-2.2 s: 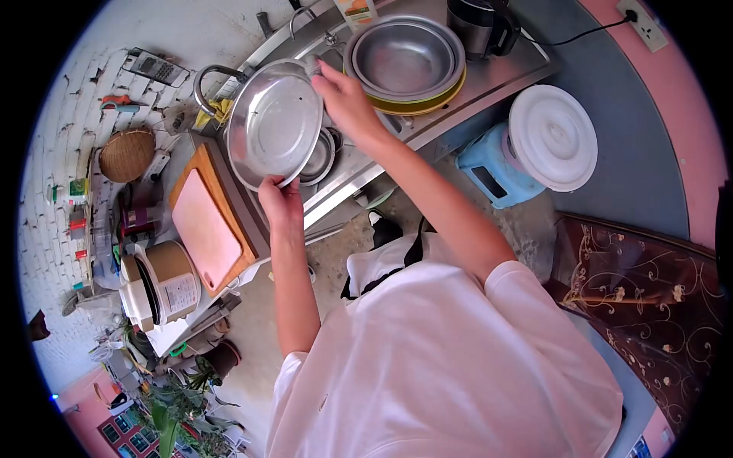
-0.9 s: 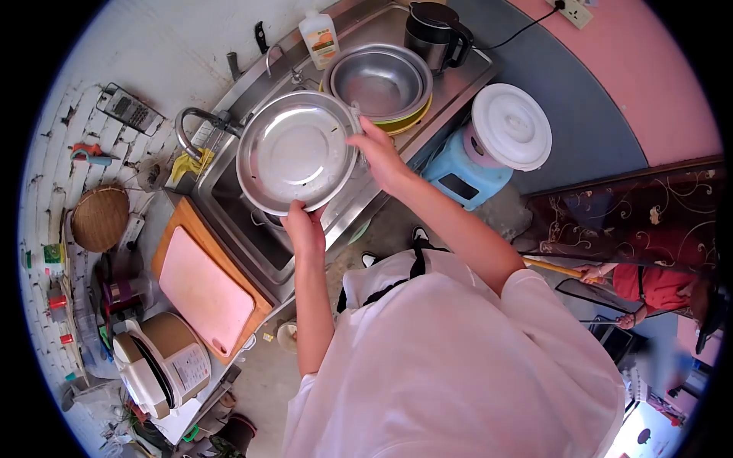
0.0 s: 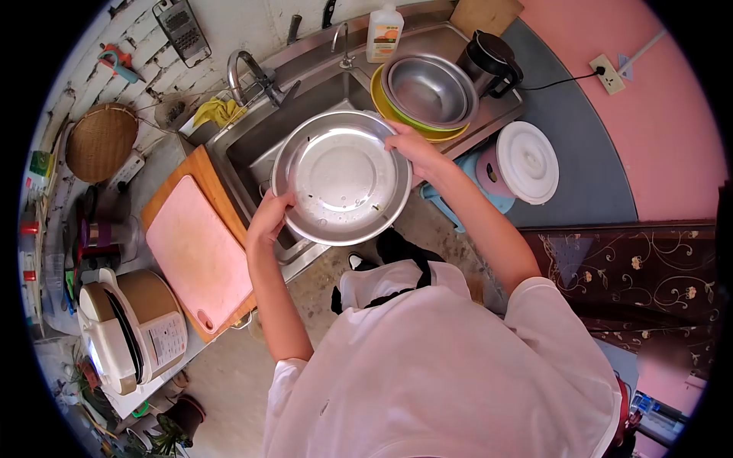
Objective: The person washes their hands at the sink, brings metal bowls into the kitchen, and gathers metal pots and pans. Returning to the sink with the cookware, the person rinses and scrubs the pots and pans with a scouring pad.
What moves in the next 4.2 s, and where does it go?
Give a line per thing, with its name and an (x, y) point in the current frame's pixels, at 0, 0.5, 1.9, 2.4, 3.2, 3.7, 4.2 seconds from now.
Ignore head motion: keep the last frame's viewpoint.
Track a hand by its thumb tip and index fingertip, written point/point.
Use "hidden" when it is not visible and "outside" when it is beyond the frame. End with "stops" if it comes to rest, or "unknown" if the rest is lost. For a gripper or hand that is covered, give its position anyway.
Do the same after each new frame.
shallow round steel plate: (342, 177) (315, 161) (340, 154) (321, 148) (340, 131) stops
gray scouring cloth: hidden hidden (318, 162) (338, 156) (401, 138) (379, 150) (354, 159)
left hand: (292, 194)/(294, 182) (297, 198)/(293, 190) (329, 186)/(319, 178) (318, 173)/(307, 165) (346, 146)/(343, 148) (346, 169)/(350, 165) (318, 203)/(321, 201)
right hand: (384, 147)/(371, 126) (366, 117)/(351, 120) (328, 160)/(320, 155) (345, 150)/(336, 147) (405, 137)/(400, 130) (381, 147)/(374, 141) (353, 157)/(344, 150)

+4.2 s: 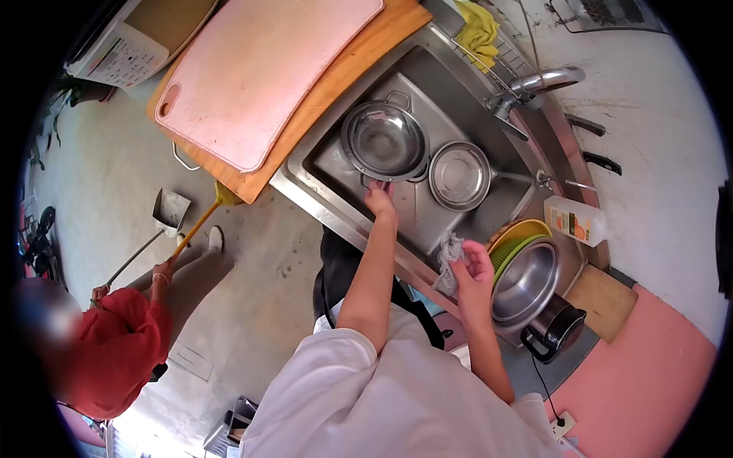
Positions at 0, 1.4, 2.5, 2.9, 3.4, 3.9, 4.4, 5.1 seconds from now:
two-handled steel pan: (385, 141) (378, 145) (424, 161) (434, 193) (420, 289) (402, 330) (371, 343) (362, 343)
gray scouring cloth: (450, 262) (479, 220) (489, 242) (494, 251) (402, 225) (371, 238) (306, 293) (350, 254)
left hand: (372, 179)/(376, 181) (387, 182)/(364, 149) (375, 181)/(387, 152) (373, 221)/(383, 196) (361, 332)/(353, 297) (350, 372)/(338, 342) (310, 377)/(296, 354) (295, 377)/(284, 359)
right hand: (453, 260)/(460, 245) (485, 218)/(491, 203) (494, 242)/(500, 228) (497, 253)/(503, 237) (419, 228)/(413, 216) (387, 258)/(374, 247) (323, 308)/(319, 292) (359, 282)/(359, 274)

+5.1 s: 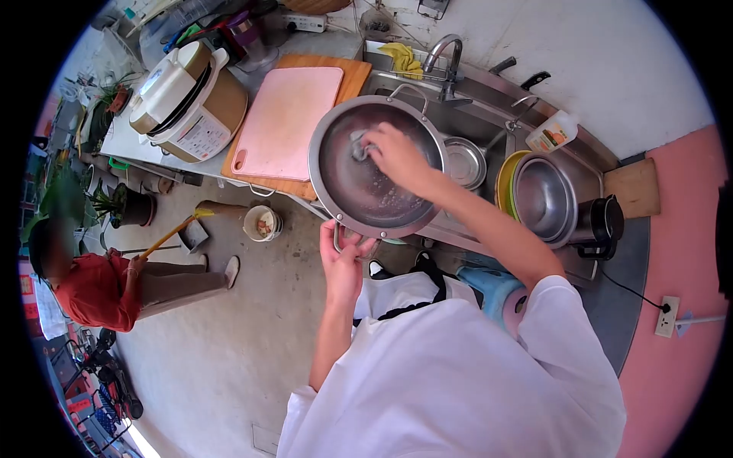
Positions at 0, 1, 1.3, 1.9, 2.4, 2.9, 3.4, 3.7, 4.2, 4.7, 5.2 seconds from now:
two-handled steel pan: (378, 166) (363, 154) (369, 160) (374, 153) (355, 159) (353, 153) (358, 146) (386, 137) (441, 133) stops
gray scouring cloth: (361, 144) (369, 143) (350, 129) (317, 179) (383, 200) (398, 148) (401, 196) (410, 141) (391, 128) (423, 169) (466, 171)
left hand: (358, 250)/(344, 221) (355, 248)/(340, 223) (361, 254)/(346, 228) (355, 251)/(344, 221) (336, 247)/(325, 214) (339, 245)/(326, 211) (347, 238)/(331, 208) (370, 224)/(353, 192) (416, 209)/(401, 179) (432, 207)/(413, 180) (445, 203)/(418, 174)
right hand: (374, 162)/(370, 155) (379, 158)/(374, 153) (363, 137)/(357, 125) (332, 169)/(323, 161) (401, 193)/(392, 188) (410, 161)/(400, 151) (416, 192)/(403, 191) (425, 162)/(416, 153) (412, 140)/(403, 130) (437, 157)/(428, 152) (476, 183)/(469, 167)

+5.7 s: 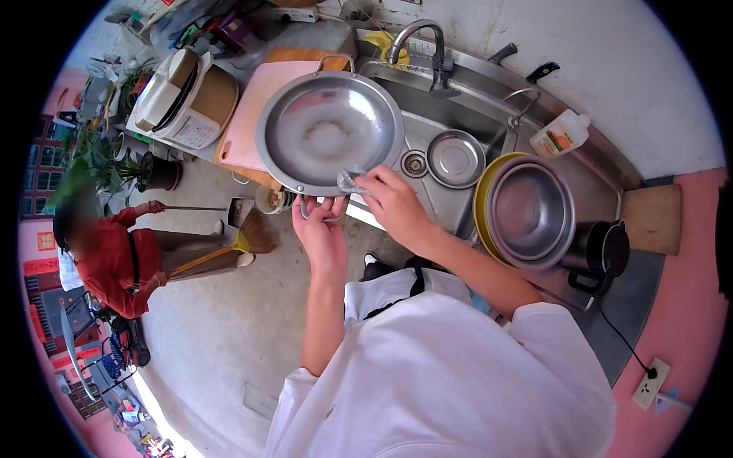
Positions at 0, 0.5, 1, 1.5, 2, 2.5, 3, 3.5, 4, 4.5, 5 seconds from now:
two-handled steel pan: (330, 133) (268, 153) (219, 177) (213, 166) (219, 172) (220, 176) (222, 166) (227, 165) (262, 136) (307, 116) (319, 119)
gray scouring cloth: (349, 182) (311, 186) (266, 196) (254, 204) (306, 126) (308, 134) (266, 209) (290, 112) (355, 88) (375, 91) (397, 79)
left hand: (330, 211)/(311, 181) (278, 223)/(261, 198) (239, 235)/(226, 220) (233, 235)/(219, 215) (239, 237)/(227, 224) (237, 242)/(224, 230) (246, 229)/(231, 214) (240, 239)/(228, 213) (257, 218)/(247, 189) (287, 194)/(280, 167) (289, 201)/(285, 167)
right hand: (370, 193)/(366, 179) (323, 198)/(316, 187) (281, 206)/(271, 196) (278, 206)/(266, 198) (305, 130)/(303, 120) (312, 151)/(306, 138) (280, 224)/(270, 204) (300, 130)/(294, 115) (356, 81)/(357, 72) (383, 103)/(381, 89) (385, 91)/(395, 84)

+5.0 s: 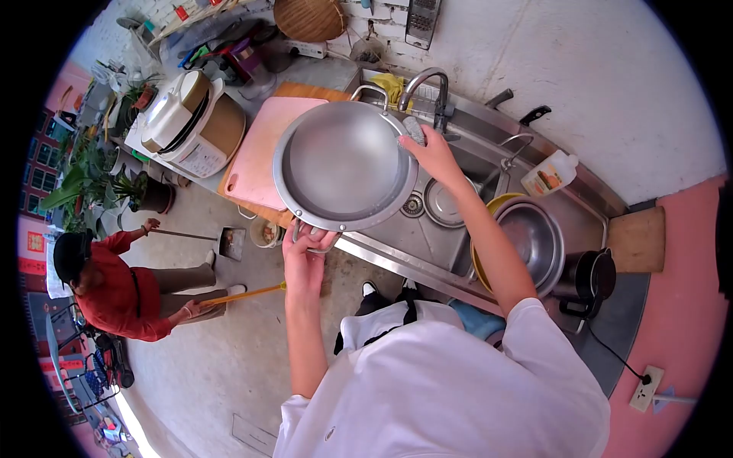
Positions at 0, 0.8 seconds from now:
two-handled steel pan: (344, 165) (324, 162)
gray scouring cloth: (413, 129) (378, 182)
left hand: (317, 243)/(311, 209) (335, 204)/(336, 193)
right hand: (403, 140)/(411, 133) (371, 181)/(389, 187)

